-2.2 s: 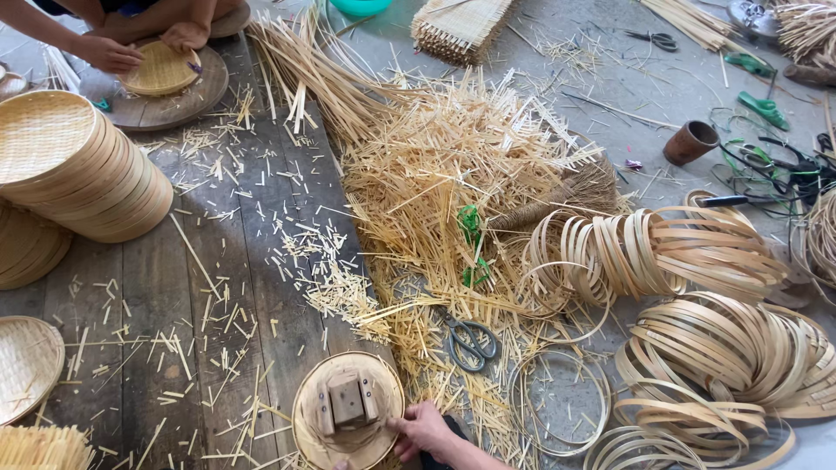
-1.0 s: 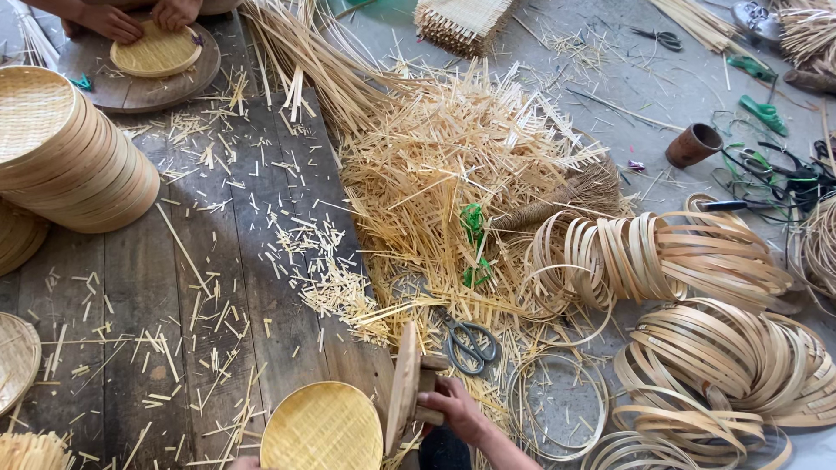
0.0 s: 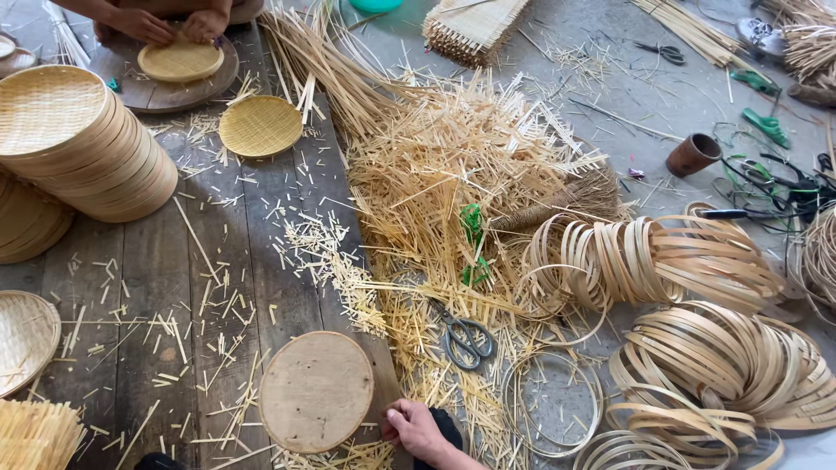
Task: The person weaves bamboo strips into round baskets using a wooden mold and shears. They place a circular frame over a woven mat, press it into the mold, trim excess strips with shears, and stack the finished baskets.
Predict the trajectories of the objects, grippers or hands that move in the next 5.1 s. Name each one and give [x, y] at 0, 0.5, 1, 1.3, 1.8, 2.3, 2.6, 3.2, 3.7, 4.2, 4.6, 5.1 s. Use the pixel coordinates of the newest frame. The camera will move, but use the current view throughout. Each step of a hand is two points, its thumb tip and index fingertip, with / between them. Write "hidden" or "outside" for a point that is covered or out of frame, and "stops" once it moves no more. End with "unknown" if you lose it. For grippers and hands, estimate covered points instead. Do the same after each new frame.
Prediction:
thin bamboo hoop: hidden hidden hidden hidden hidden [563, 410] [572, 404] [394, 308] [332, 364] [311, 354] [310, 375] [320, 382]
left hand: [205, 406]/[181, 393] [250, 415]/[240, 402] [348, 460]/[343, 431] [266, 414]/[237, 413] [268, 416]/[258, 417] [230, 420]/[188, 424] [213, 428]/[178, 431] [270, 326]/[305, 315] [237, 344]/[248, 376] [220, 356]/[235, 385] [252, 382]/[249, 383] [267, 405]/[262, 406]
right hand: [387, 408]/[382, 416] [388, 412]/[386, 419] [376, 367]/[378, 367] [371, 375]/[376, 372] [424, 364]/[446, 350] [514, 420]/[539, 397] [531, 402]/[536, 413] [473, 261]/[477, 288] [380, 272]/[395, 302] [380, 282]/[382, 312] [366, 351]/[367, 343] [372, 360]/[372, 348]

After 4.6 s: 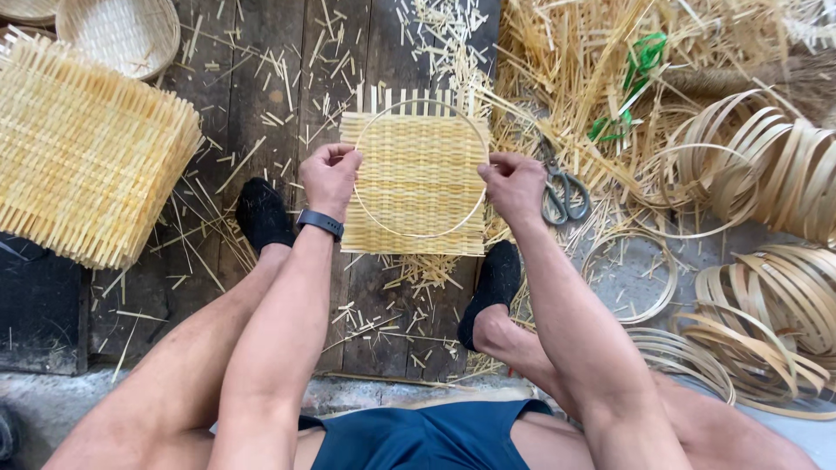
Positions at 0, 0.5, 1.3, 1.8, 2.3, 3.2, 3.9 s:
woven bamboo mat: [414, 179] [414, 179] [414, 179] [424, 173] [427, 169] [419, 196] [422, 176]
thin bamboo hoop: [419, 168] [420, 178] [421, 180] [423, 181] [425, 162] [418, 188] [417, 170]
left hand: [358, 148]/[354, 148] [361, 176]/[356, 174] [363, 171]/[357, 167] [392, 145]/[385, 136] [420, 105]/[420, 109] [422, 122]/[414, 132] [423, 127]/[394, 128]
right hand: [482, 168]/[485, 160] [478, 178]/[482, 166] [481, 178]/[487, 173] [435, 204]/[447, 168] [399, 209]/[398, 171] [453, 128]/[457, 159] [500, 114]/[507, 118]

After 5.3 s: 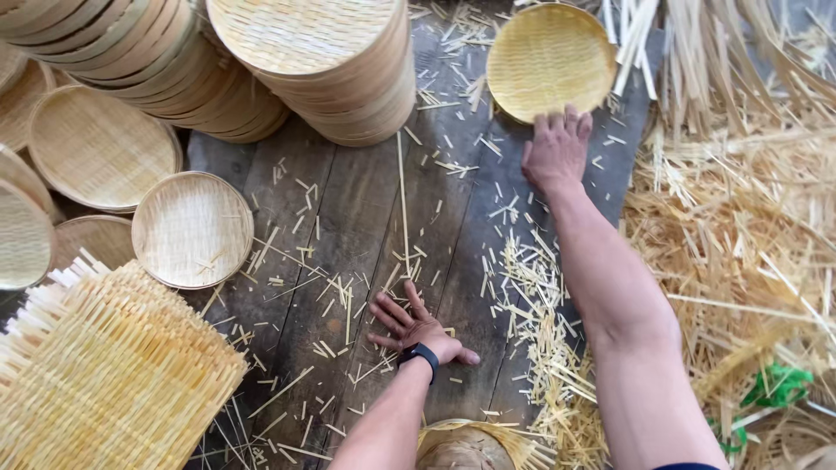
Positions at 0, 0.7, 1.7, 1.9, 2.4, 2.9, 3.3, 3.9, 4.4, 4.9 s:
round wooden mold with handle: [464, 453] [464, 453] [464, 453] [464, 453] [481, 430] [469, 455] [478, 445] [486, 422] [473, 420] [474, 434]
round woven bamboo basket: [551, 64] [537, 40] [332, 1] [332, 1] hidden hidden hidden hidden hidden hidden
woven bamboo mat: [477, 446] [477, 446] [477, 446] [477, 446] [474, 413] [463, 437] [478, 432] [489, 417] [475, 415] [476, 429]
left hand: [475, 358]/[397, 282] [467, 353]/[390, 281] [477, 353]/[402, 276] [479, 352]/[407, 275] outside/[476, 426] outside outside/[530, 466] outside/[541, 424] [523, 469]/[520, 423] outside/[511, 424]
right hand: [528, 143]/[538, 120] [526, 136]/[529, 125] [446, 204]/[439, 171] outside/[588, 437] outside outside outside outside outside outside

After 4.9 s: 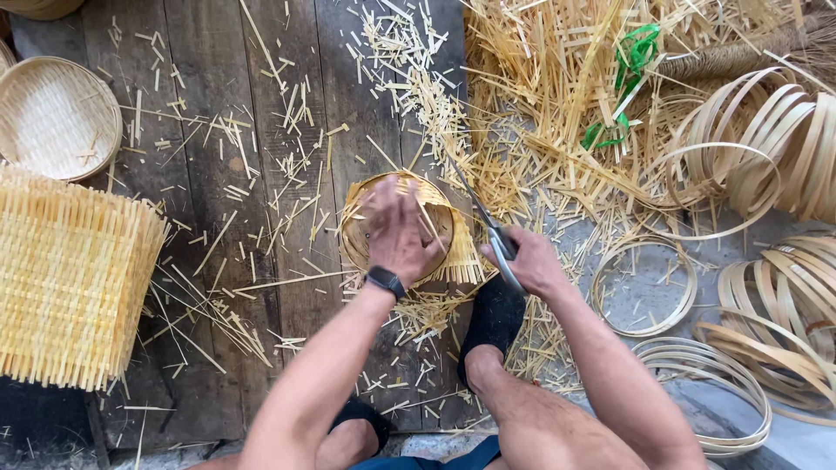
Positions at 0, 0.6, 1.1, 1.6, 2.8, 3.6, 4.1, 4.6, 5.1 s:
round wooden mold with handle: [398, 228] [407, 224] [414, 233] [415, 236] [418, 248] [418, 247] [412, 251] [410, 248] [407, 241]
woven bamboo mat: [404, 228] [412, 224] [418, 235] [415, 240] [417, 250] [412, 245] [407, 249] [407, 246] [407, 236]
large metal shears: [494, 235] [497, 228] [486, 221] [486, 218] [482, 213] [496, 218] [485, 217] [480, 213] [487, 212]
left hand: [443, 238]/[406, 185] [442, 243]/[397, 197] [440, 252]/[414, 203] [430, 270]/[422, 209] [422, 288]/[441, 216] [386, 234]/[327, 220] [368, 236]/[343, 235] [401, 221]/[329, 215] [438, 258]/[388, 206]
right hand: [485, 253]/[509, 256] [500, 253]/[537, 236] [499, 236]/[528, 223] [499, 222]/[521, 221] [510, 217]/[520, 208] [510, 226]/[531, 214] [509, 217]/[518, 217] stops

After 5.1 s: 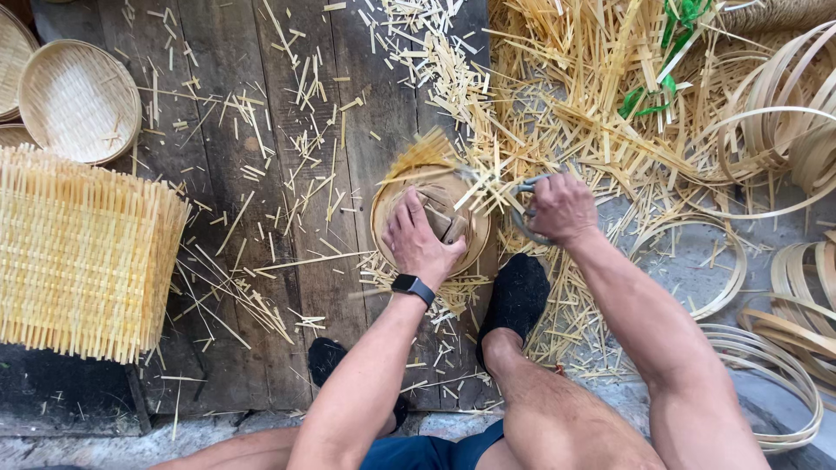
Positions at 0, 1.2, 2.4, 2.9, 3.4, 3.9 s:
round wooden mold with handle: [430, 222] [437, 227] [427, 220] [430, 226] [445, 231] [445, 231]
woven bamboo mat: [430, 217] [438, 227] [427, 220] [430, 227] [444, 230] [449, 233]
large metal shears: [515, 192] [505, 190] [573, 183] [593, 169] [583, 150] [583, 150]
left hand: [462, 241]/[410, 186] [450, 269]/[469, 209] [442, 219]/[428, 196] [441, 216]/[418, 200] [461, 162]/[448, 166] [468, 174]/[457, 171]
right hand: [541, 193]/[550, 193] [529, 195]/[541, 181] [551, 202]/[575, 212] [586, 183]/[607, 180] [519, 218]/[535, 206] [491, 223]/[499, 223]

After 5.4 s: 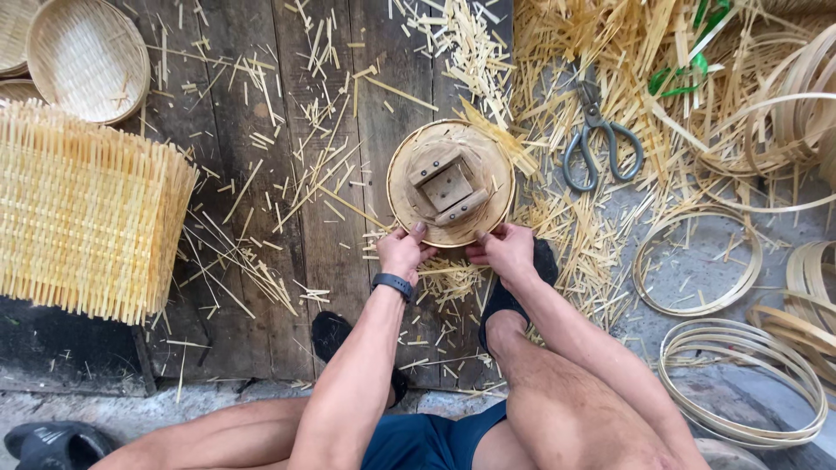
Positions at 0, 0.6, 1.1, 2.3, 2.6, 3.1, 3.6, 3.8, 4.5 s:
round wooden mold with handle: [449, 184] [449, 199] [530, 190] [511, 205] [444, 201] [410, 198] [410, 198] hidden hidden
woven bamboo mat: [449, 184] [435, 185] [391, 167] outside outside stops
woven bamboo mat: hidden hidden hidden [86, 203] [86, 203] [68, 191] [155, 104] [423, 184] [398, 174]
left hand: [421, 225]/[424, 227] [407, 203]/[409, 178] [334, 125]/[336, 167] [311, 67]/[291, 29] [399, 187]/[404, 181] [155, 244]/[70, 226] [217, 239]/[201, 206] [397, 275]/[416, 250] [353, 193]/[348, 182]
right hand: [476, 232]/[475, 233] [435, 226]/[483, 169] [563, 209]/[552, 171] [549, 222]/[537, 190] [505, 190]/[473, 178] [494, 220]/[484, 223] [510, 211]/[486, 212] [480, 204]/[475, 196] [527, 180]/[540, 173]

